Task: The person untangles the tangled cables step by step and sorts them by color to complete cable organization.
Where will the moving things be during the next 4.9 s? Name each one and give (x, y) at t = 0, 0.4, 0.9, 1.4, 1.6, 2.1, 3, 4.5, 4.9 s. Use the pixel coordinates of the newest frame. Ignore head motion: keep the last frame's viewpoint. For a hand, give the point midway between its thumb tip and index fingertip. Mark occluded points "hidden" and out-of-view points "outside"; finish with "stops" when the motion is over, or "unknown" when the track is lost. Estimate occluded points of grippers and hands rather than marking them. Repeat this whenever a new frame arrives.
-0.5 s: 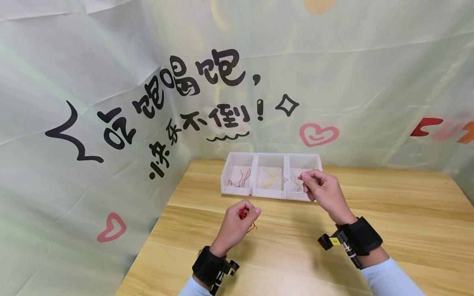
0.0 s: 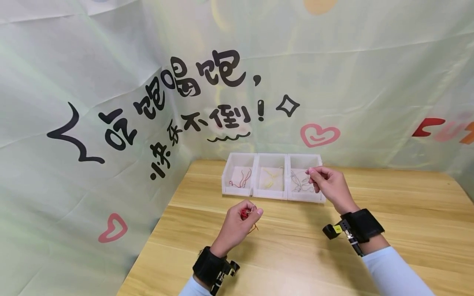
tangled bundle of colored cables: (247, 215) (248, 217) (247, 217) (248, 217) (248, 218) (249, 218) (254, 216) (256, 218) (258, 218)
left hand: (263, 215) (264, 216) (263, 216) (264, 217) (264, 217) (264, 218) (270, 219) (273, 219) (270, 216)
right hand: (313, 172) (315, 168) (313, 165) (310, 171) (309, 171) (299, 180) (284, 196) (267, 221) (280, 213)

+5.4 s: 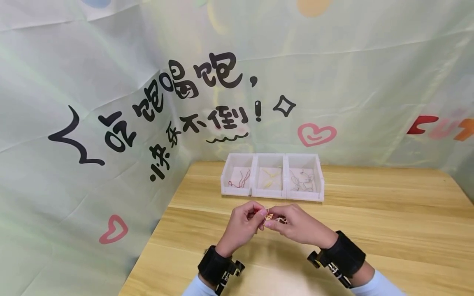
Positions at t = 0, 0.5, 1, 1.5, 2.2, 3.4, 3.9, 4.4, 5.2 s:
tangled bundle of colored cables: (267, 217) (265, 216) (252, 211) (254, 210) (256, 210) (259, 213) (262, 213) (265, 209) (245, 198)
thin white cable: (278, 220) (272, 216) (297, 201) (296, 195) (300, 182) (301, 182) hidden hidden hidden
left hand: (270, 214) (268, 215) (254, 209) (255, 208) (256, 207) (260, 210) (263, 210) (268, 208) (253, 197)
right hand: (268, 222) (273, 220) (293, 204) (295, 199) (304, 184) (311, 171) (300, 178) (271, 199) (269, 193)

